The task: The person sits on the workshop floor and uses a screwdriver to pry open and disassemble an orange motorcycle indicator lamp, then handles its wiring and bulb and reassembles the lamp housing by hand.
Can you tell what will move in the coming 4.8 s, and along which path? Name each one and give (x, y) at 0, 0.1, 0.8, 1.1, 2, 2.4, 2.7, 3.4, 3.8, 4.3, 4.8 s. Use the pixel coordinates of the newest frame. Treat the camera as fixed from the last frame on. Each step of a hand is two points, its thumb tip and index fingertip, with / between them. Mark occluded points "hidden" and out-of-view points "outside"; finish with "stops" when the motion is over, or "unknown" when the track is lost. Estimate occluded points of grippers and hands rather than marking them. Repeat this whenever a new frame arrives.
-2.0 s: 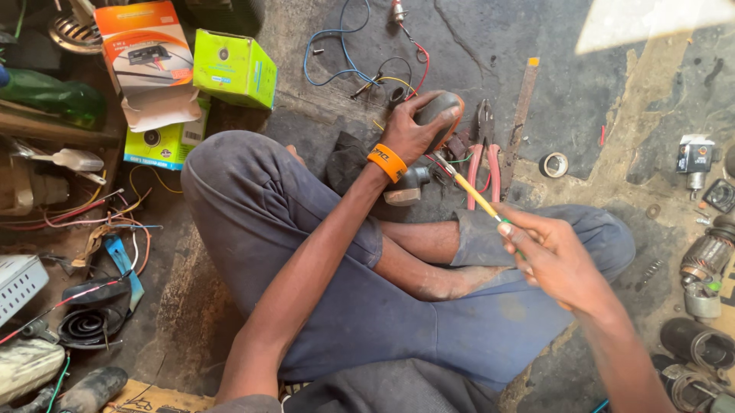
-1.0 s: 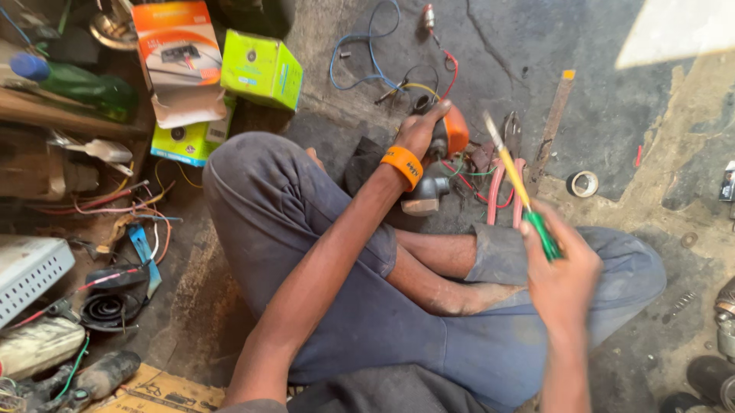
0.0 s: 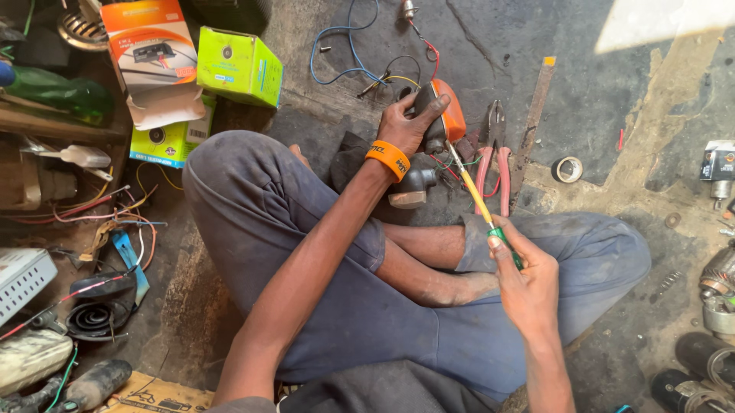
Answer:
green-handled screwdriver with yellow shaft: (482, 206) (480, 207) (486, 205) (480, 210) (497, 123) stops
orange and black motorcycle indicator lamp: (440, 115) (441, 116) (442, 113) (447, 114) (483, 134) (518, 156) (515, 165) (502, 169) (503, 168) (507, 170) (489, 167)
left hand: (445, 99)/(440, 102) (447, 100)/(442, 102) (447, 100)/(439, 93) (453, 108)/(435, 91) (478, 152)/(495, 113) (498, 157)/(516, 111) (516, 164)/(508, 146) (513, 147)/(505, 145) (514, 146)/(482, 152) (518, 146)/(501, 152) (496, 127)/(487, 161)
right hand: (493, 243)/(496, 216) (494, 245)/(495, 218) (495, 241)/(499, 216) (500, 244)/(488, 225) (517, 144)/(519, 135) (526, 168)/(526, 140) (512, 176)/(521, 140) (505, 182)/(516, 143) (502, 180)/(519, 139) (509, 176)/(515, 142) (489, 184)/(507, 148)

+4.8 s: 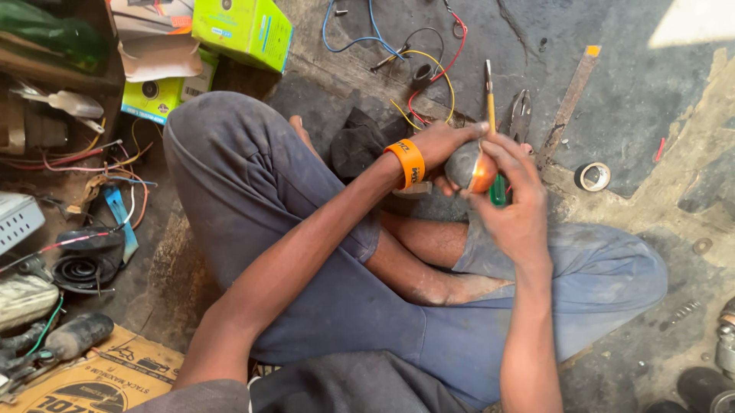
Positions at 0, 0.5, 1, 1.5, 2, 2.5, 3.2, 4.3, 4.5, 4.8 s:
orange and black motorcycle indicator lamp: (472, 169) (507, 160) (503, 164) (504, 165) (496, 169) (502, 174) (489, 161) (512, 175) (504, 168) (511, 178)
left hand: (488, 123)/(477, 161) (513, 164)/(494, 159) (509, 169)/(498, 164) (507, 179)/(505, 160) (512, 155)/(486, 172) (521, 168)/(520, 124) (521, 133)/(470, 147) (506, 204)/(527, 150) (518, 180)/(495, 151) (529, 173)/(488, 169)
right hand: (469, 189)/(489, 151) (503, 181)/(504, 165) (502, 183)/(499, 169) (499, 182)/(502, 173) (518, 169)/(487, 167) (533, 155)/(494, 170) (479, 187)/(521, 133) (559, 168)/(500, 178) (516, 198)/(549, 148) (514, 194)/(544, 148)

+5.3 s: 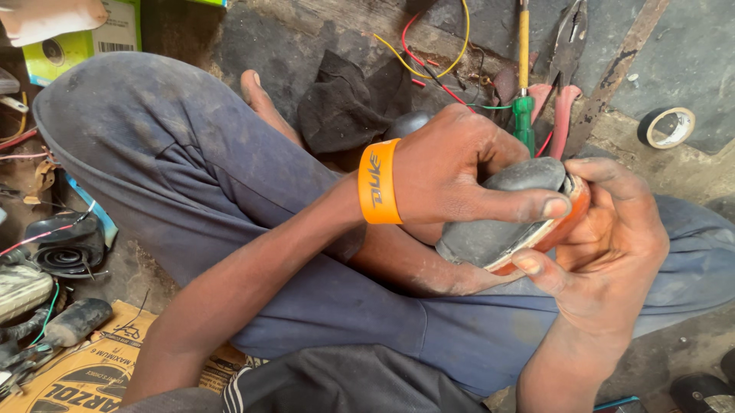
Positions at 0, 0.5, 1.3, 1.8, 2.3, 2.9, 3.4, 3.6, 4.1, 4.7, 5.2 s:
orange and black motorcycle indicator lamp: (517, 213) (529, 200) (498, 235) (491, 203) (500, 216) (484, 232) (503, 252) (507, 239) (513, 226) (502, 201) (507, 201)
left hand: (547, 212)/(464, 181) (544, 198)/(481, 186) (471, 287)/(543, 235) (523, 214)/(497, 115) (529, 212)/(520, 161) (518, 218)/(509, 225) (539, 228)/(537, 243) (544, 210)/(538, 229) (548, 199)/(532, 221) (530, 167)/(530, 195) (534, 170)/(535, 191)
right hand: (523, 255)/(581, 171) (546, 223)/(591, 151) (559, 202)/(526, 160) (468, 228)/(533, 157) (494, 255)/(525, 165) (498, 250)/(496, 176) (521, 269)/(534, 195) (525, 265)/(535, 197) (537, 245)/(526, 179) (532, 215)/(515, 167) (532, 218)/(528, 169)

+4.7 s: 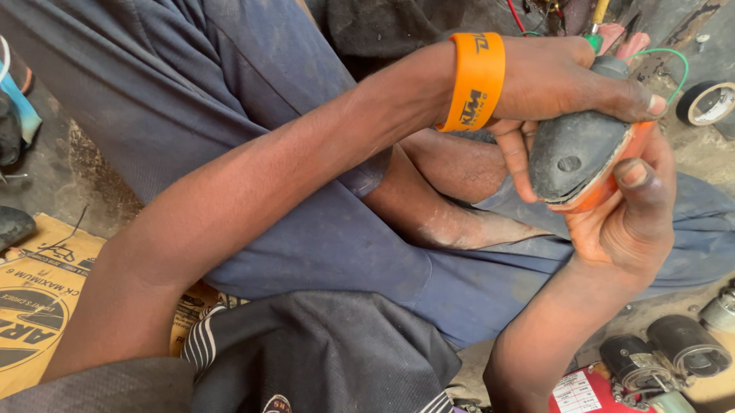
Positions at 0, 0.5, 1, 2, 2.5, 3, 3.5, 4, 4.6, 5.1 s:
orange and black motorcycle indicator lamp: (587, 147) (593, 147) (604, 147) (604, 143) (638, 114) (600, 117) (566, 167) (565, 179) (584, 162) (602, 174)
left hand: (656, 106)/(608, 146) (669, 110)/(619, 141) (685, 119)/(622, 133) (691, 88)/(629, 126) (640, 106)/(668, 38) (647, 96)/(607, 76) (611, 117)/(572, 121) (642, 95)/(610, 119) (627, 118)/(635, 48) (565, 210)/(630, 127)
right hand: (640, 163)/(604, 111) (634, 168)/(615, 116) (630, 177)/(637, 118) (649, 171)/(619, 110) (603, 145)/(691, 81) (544, 166)/(634, 130) (517, 196)/(591, 160) (544, 205)/(600, 160) (584, 169)/(654, 124) (691, 208)/(650, 133)

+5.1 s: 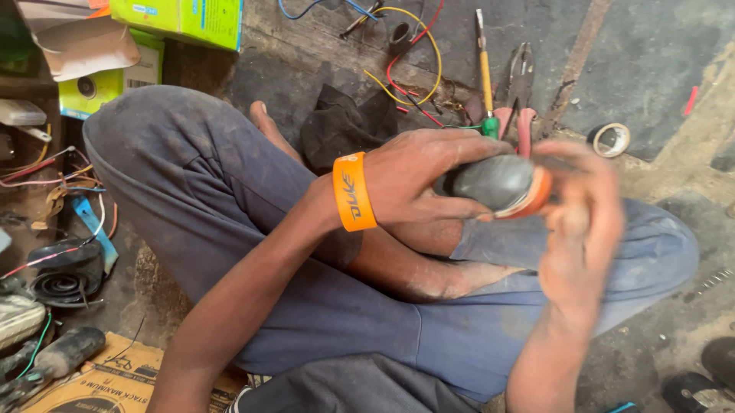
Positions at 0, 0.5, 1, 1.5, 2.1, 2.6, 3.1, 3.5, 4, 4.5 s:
orange and black motorcycle indicator lamp: (501, 187) (528, 217) (549, 276) (538, 281) (539, 268) (548, 256) (543, 252) (476, 174) (460, 194) (474, 178)
left hand: (484, 219)/(508, 152) (499, 254)/(541, 186) (482, 304)/(541, 226) (474, 305)/(529, 233) (490, 303)/(536, 204) (489, 284)/(531, 161) (482, 271)/(522, 190) (507, 157)/(478, 128) (494, 157)/(459, 175) (506, 156)/(486, 153)
right hand: (553, 192)/(531, 153) (517, 251)/(581, 210) (542, 314)/(629, 266) (530, 323)/(618, 261) (534, 307)/(609, 245) (558, 295)/(618, 223) (560, 300)/(610, 214) (477, 194)/(501, 127) (457, 193)/(457, 156) (461, 187)/(517, 128)

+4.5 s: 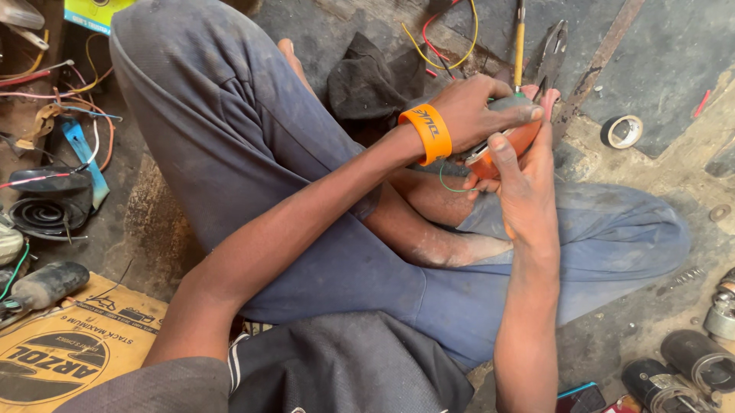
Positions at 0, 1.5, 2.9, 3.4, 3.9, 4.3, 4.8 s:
orange and black motorcycle indicator lamp: (503, 135) (573, 125) (573, 132) (567, 122) (557, 120) (565, 127) (546, 116)
left hand: (539, 115)/(514, 116) (582, 127)/(602, 80) (574, 136)/(587, 83) (589, 118)/(583, 86) (582, 98)/(568, 87) (584, 95)/(578, 94) (570, 96)/(566, 65)
right hand: (498, 136)/(550, 93) (509, 177)/(617, 139) (520, 187)/(613, 137) (534, 170)/(602, 124) (528, 157)/(588, 112) (516, 177)/(598, 128) (536, 132)/(563, 100)

